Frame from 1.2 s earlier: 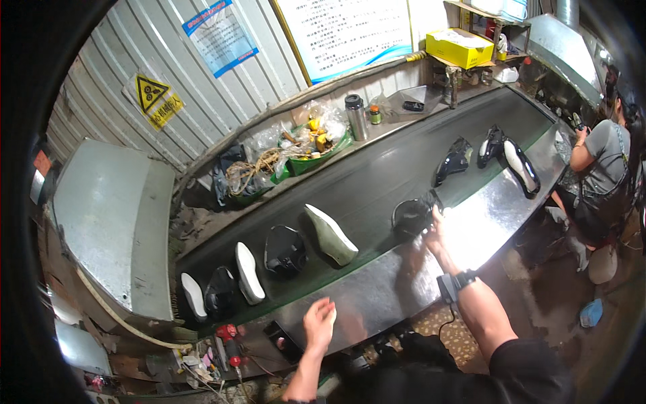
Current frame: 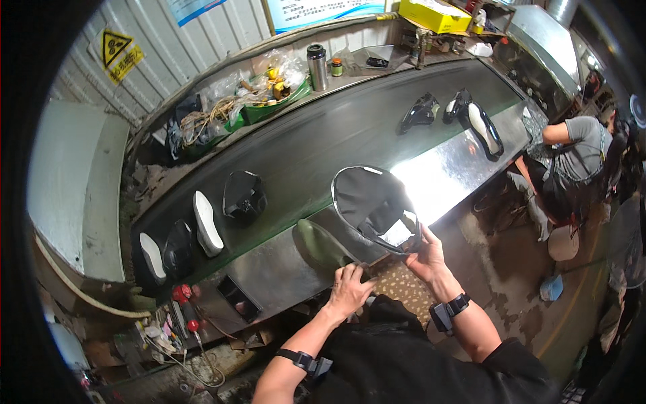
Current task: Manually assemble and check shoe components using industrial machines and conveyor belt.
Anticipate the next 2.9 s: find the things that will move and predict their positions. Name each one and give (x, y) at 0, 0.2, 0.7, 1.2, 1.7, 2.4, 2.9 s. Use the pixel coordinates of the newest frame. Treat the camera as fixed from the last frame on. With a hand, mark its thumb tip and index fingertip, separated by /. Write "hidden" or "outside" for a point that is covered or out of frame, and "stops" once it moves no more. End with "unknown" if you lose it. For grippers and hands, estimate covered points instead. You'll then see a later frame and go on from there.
black shoe upper: (376, 208) (364, 211) (366, 234) (329, 251) (332, 263) (297, 320) outside
green shoe last with white insole: (325, 248) (303, 246) (303, 246) (343, 267) (344, 274) (322, 328) outside
left hand: (365, 284)/(368, 279) (365, 240)/(352, 242) (305, 211)/(318, 225) (305, 218)/(300, 221) (319, 236)/(298, 234) (256, 302)/(250, 308) outside
right hand: (423, 224)/(404, 223) (420, 223)/(399, 223) (409, 247)/(401, 234) (354, 295)/(364, 263) (358, 296)/(353, 265) (300, 303)/(305, 301) outside

